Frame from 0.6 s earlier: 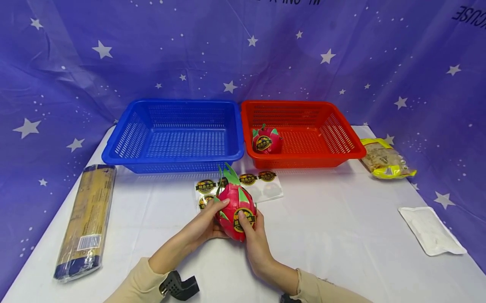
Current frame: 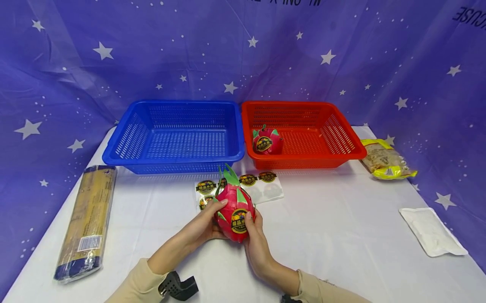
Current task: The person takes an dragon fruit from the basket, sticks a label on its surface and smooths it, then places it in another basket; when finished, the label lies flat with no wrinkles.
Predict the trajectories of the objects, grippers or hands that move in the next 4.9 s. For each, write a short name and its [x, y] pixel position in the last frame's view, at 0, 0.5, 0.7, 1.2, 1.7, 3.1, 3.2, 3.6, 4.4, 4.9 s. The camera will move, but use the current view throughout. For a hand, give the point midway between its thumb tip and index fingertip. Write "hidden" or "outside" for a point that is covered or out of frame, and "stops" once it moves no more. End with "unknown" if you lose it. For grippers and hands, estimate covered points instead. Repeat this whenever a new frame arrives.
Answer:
pink dragon fruit with label: [235, 213] [235, 213] [235, 213] [235, 213] [236, 213] [236, 213] [236, 213] [236, 215] [239, 218] [260, 216]
left hand: [226, 203] [225, 203] [225, 203] [226, 202] [227, 202] [227, 202] [227, 201] [227, 204] [232, 205] [243, 185]
right hand: [246, 208] [247, 208] [248, 207] [246, 207] [243, 210] [236, 216] [236, 215] [245, 205] [247, 207] [270, 208]

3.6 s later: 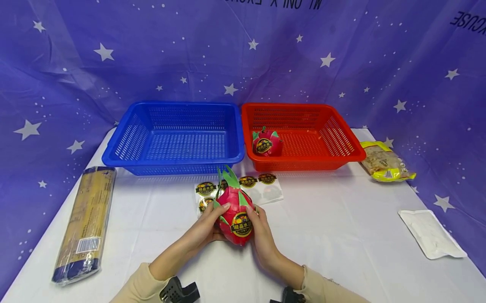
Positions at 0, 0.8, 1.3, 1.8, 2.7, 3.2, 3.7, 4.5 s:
pink dragon fruit with label: [235, 216] [239, 219] [259, 217] [278, 210] [308, 142] [304, 127] [298, 140] [297, 145]
left hand: [226, 205] [231, 206] [243, 187] [257, 158] [260, 153] stops
right hand: [245, 207] [246, 208] [270, 209] [291, 201] [320, 131] [312, 118] [300, 130] [301, 138]

